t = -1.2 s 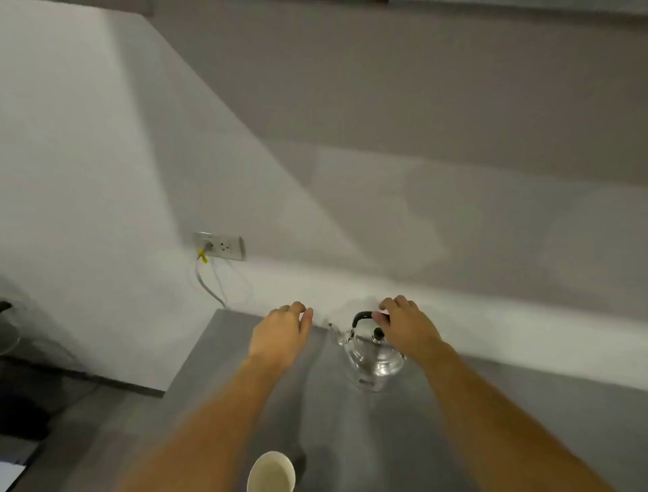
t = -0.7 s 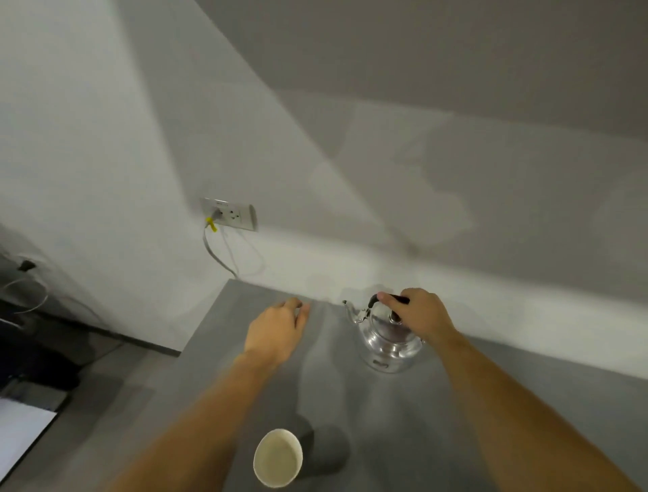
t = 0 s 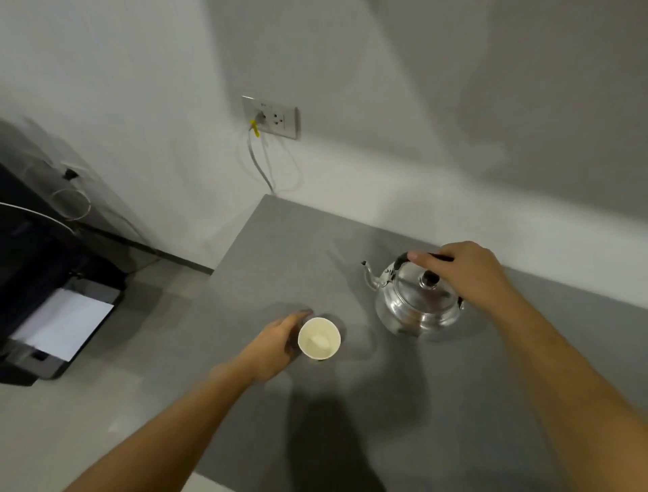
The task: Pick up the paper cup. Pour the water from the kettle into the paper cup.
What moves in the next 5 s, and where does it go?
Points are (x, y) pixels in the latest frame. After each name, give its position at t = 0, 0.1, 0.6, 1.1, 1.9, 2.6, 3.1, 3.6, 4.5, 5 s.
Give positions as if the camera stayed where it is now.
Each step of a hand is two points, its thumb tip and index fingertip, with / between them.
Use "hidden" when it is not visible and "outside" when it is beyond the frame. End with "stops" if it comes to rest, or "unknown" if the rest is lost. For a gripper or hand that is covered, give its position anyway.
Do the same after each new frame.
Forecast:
silver metal kettle with black handle: (418, 299) (415, 311) (413, 345) (402, 355) (398, 357) stops
left hand: (302, 351)/(306, 314) (306, 361)/(310, 318) (328, 373)/(327, 321) (328, 361)/(326, 328) stops
right hand: (411, 253)/(443, 280) (405, 265)/(436, 293) (389, 297)/(426, 318) (361, 310)/(408, 326) (344, 309)/(381, 316) (339, 306)/(370, 306) (337, 306)/(369, 306) stops

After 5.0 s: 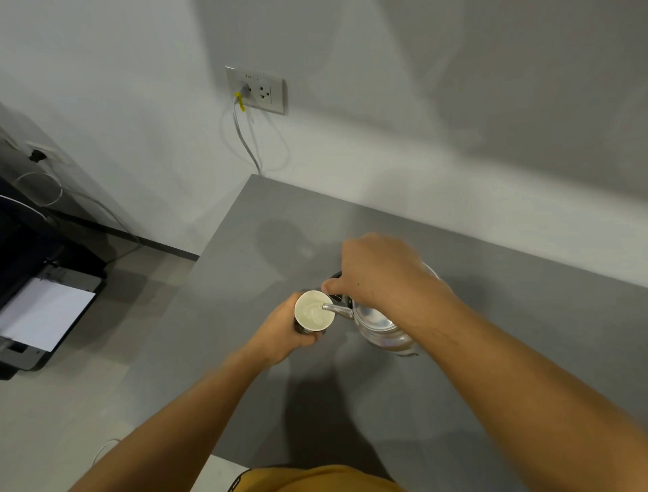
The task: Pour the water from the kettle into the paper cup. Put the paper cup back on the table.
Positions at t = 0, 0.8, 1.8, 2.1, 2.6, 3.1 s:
silver metal kettle with black handle: (388, 322) (403, 333) (445, 298) (448, 251) (435, 225) (430, 227)
left hand: (325, 336)/(319, 299) (325, 339)/(322, 303) (326, 254)/(322, 261) (335, 234)/(328, 244) (343, 227)/(336, 236) (343, 224)/(337, 231)
right hand: (327, 278)/(359, 277) (352, 288)/(396, 298) (436, 250)/(473, 277) (450, 196)/(479, 231) (441, 178)/(457, 205) (436, 178)/(450, 209)

